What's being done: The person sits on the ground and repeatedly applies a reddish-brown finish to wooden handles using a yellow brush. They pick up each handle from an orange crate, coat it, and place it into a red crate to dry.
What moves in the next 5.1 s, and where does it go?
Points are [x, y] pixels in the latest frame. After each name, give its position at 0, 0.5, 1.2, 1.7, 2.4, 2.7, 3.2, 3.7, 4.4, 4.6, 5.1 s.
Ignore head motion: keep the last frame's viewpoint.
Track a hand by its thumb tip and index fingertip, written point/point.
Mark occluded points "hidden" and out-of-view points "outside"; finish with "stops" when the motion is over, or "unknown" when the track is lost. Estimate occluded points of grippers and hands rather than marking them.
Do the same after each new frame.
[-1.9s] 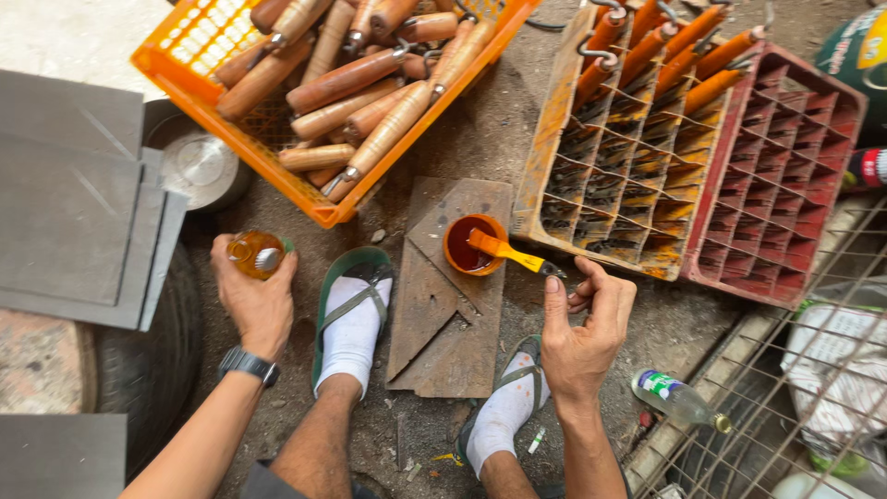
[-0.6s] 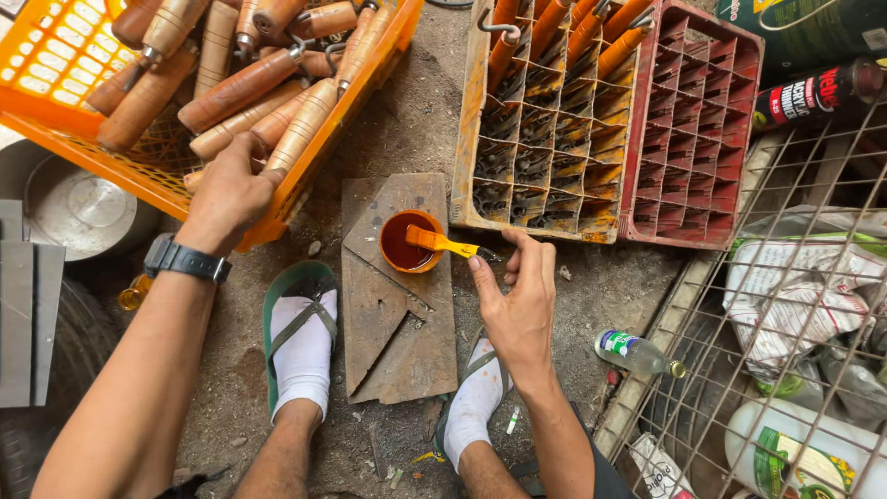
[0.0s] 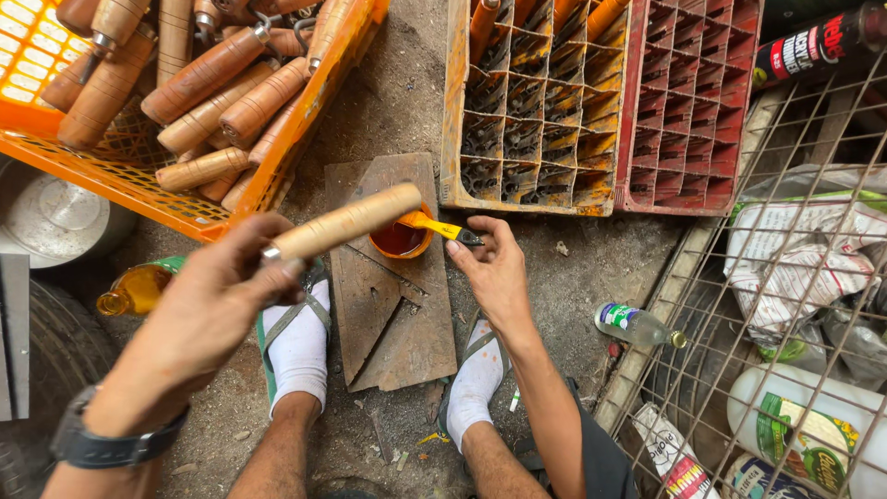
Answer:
yellow paintbrush: [441, 229] [437, 228] [444, 239] [456, 244] [453, 235] [446, 225] [444, 231] [454, 233] [442, 229] [434, 232] [446, 248]
pale wooden handle with metal hook: [346, 222] [369, 230] [374, 220] [383, 225] [376, 218] [372, 217] [368, 219] [376, 222] [372, 231] stops
left hand: [304, 257]/[306, 225] [337, 244]/[328, 223] [327, 240]/[332, 226] [331, 239]/[335, 233] [323, 234]/[329, 227] [319, 228]/[323, 210] [328, 224]/[324, 207] [330, 226]/[331, 203] [335, 221]/[336, 194] [334, 216]/[334, 195] [347, 213]/[340, 188]
right hand: [449, 246]/[469, 222] [446, 235]/[447, 225] [456, 241]/[452, 238] [480, 248]/[472, 238] [486, 238]/[480, 230] [459, 232]/[458, 225] [456, 236]/[452, 228] [492, 239]/[483, 228] [453, 236]/[452, 227] [435, 234]/[438, 224] [475, 254]/[467, 244]

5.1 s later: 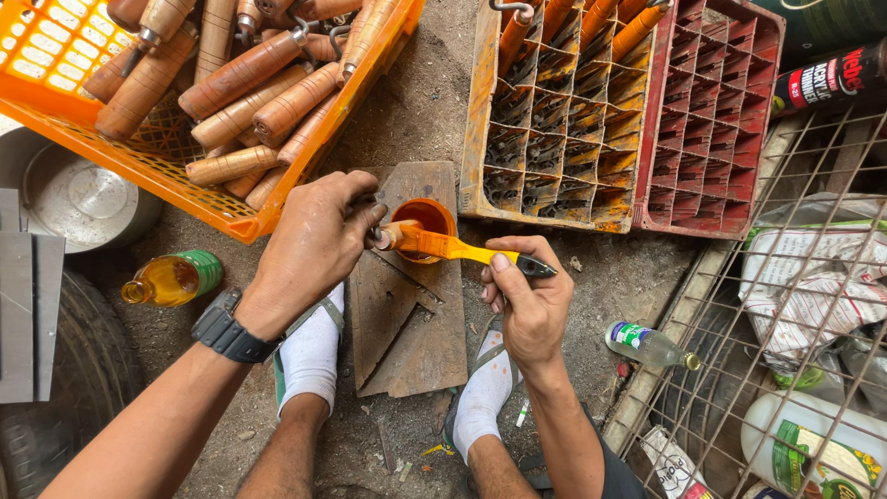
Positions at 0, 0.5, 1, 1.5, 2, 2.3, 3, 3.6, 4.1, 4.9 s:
pale wooden handle with metal hook: [399, 234] [399, 235] [404, 239] [404, 228] [403, 228] [402, 228] [399, 221] [408, 221] [406, 220] [419, 220]
left hand: [380, 211]/[374, 187] [380, 212]/[376, 190] [385, 228]/[393, 214] [390, 227]/[391, 221] [380, 227]/[394, 215] [380, 231]/[401, 219] [360, 250]/[388, 224] [365, 252]/[380, 203] [367, 250]/[390, 219] [378, 244]/[409, 217]
right hand: [502, 260]/[494, 250] [510, 250]/[500, 238] [470, 241]/[468, 236] [472, 245]/[469, 237] [502, 250]/[491, 237] [497, 243]/[488, 232] [468, 245]/[466, 244] [497, 247]/[488, 233] [491, 242]/[483, 231] [481, 243]/[481, 238]

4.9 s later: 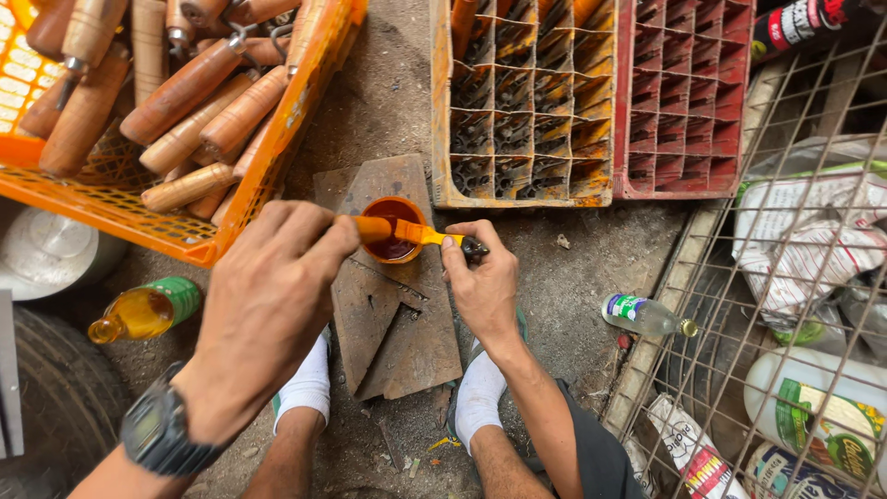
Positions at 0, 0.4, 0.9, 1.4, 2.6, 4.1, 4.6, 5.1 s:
pale wooden handle with metal hook: [364, 230] [360, 228] [365, 225] [364, 233] [532, 16] [490, 38] stops
tan wooden handle with metal hook: [245, 111] [245, 111] [245, 111] [245, 111] [245, 111] [252, 105] [330, 216] [360, 224]
left hand: [325, 261]/[352, 229] [314, 251]/[331, 219] [316, 262]/[334, 223] [313, 266]/[330, 232] outside [232, 115]/[233, 96] [325, 243]/[307, 167] [348, 239]/[323, 186]

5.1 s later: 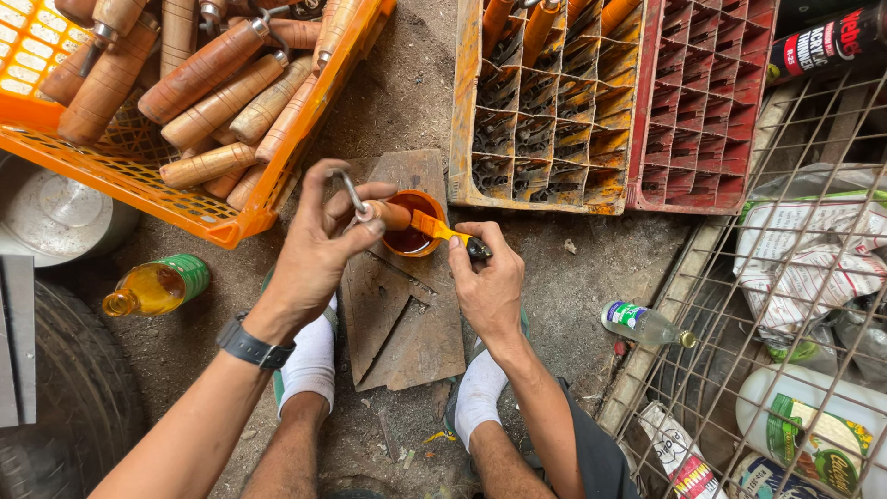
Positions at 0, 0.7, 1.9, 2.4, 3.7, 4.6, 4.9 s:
yellow paintbrush: [445, 233] [442, 233] [462, 241] [462, 239] [457, 244] [437, 231] [453, 234]
left hand: [375, 228]/[353, 174] [343, 209]/[349, 206] [347, 215]/[350, 212] [344, 212]/[346, 203] [354, 210]/[348, 182] [376, 213]/[373, 203] [379, 216]/[383, 203]
right hand: [455, 240]/[458, 230] [454, 239]/[452, 231] [498, 248]/[490, 236] [489, 244]/[485, 236] [491, 246]/[482, 234] [444, 235]/[447, 227] [477, 237]/[469, 230]

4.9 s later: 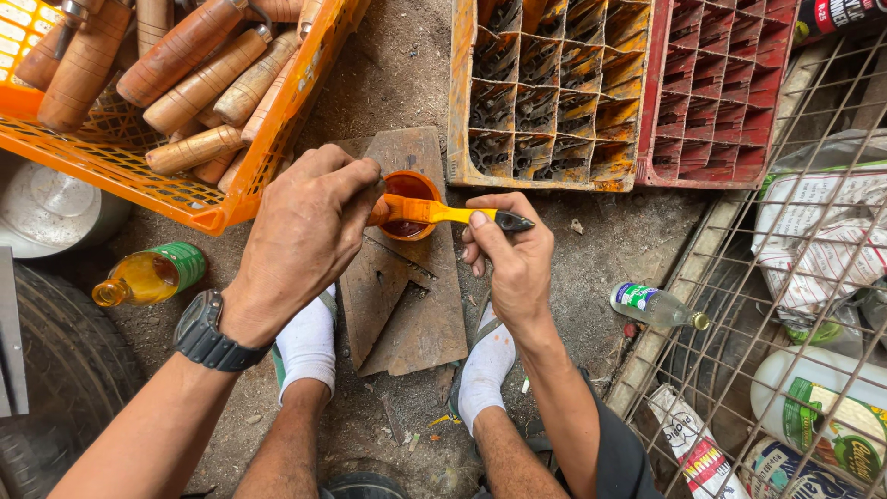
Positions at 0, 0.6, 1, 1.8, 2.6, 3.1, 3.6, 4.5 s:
left hand: [371, 195]/[376, 181] [380, 202]/[382, 188] [374, 216]/[391, 199] [345, 263]/[380, 235] [346, 290]/[381, 264] [351, 288]/[383, 265] [337, 290]/[364, 264] [316, 297]/[347, 267]
right hand: [478, 217]/[470, 209] [492, 211]/[482, 204] [489, 209]/[483, 205] [466, 229]/[461, 220] [487, 227]/[479, 215] [493, 230]/[484, 218] [479, 217]/[475, 211] [492, 223]/[484, 211]

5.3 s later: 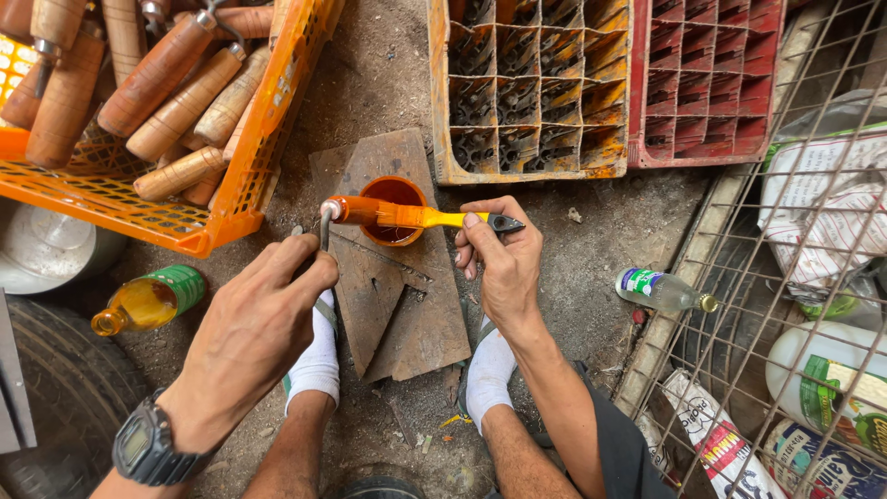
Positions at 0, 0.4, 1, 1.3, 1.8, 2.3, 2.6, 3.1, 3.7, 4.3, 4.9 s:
tan wooden handle with metal hook: [359, 211] [340, 195] [363, 196] [375, 176] outside outside outside outside outside outside hidden
reddish wooden handle with metal hook: [154, 76] [154, 76] [154, 76] [154, 76] [154, 76] [154, 76] [154, 76] [134, 81] [242, 154] [350, 212] [356, 214]
left hand: [304, 307]/[328, 274] [280, 325]/[305, 279] [315, 308]/[332, 269] [335, 292]/[356, 251] outside outside outside [187, 12]/[188, 4] [174, 161]/[83, 78] [327, 204]/[303, 159] [298, 191]/[307, 178]
right hand: [472, 218]/[465, 214] [479, 214]/[473, 211] [473, 215]/[469, 209] [470, 215]/[466, 209] [456, 223]/[451, 218] [452, 225]/[448, 220] [452, 233]/[447, 227] [450, 227]/[445, 220] [444, 222]/[446, 214] [432, 227]/[438, 216] [433, 226]/[438, 214]

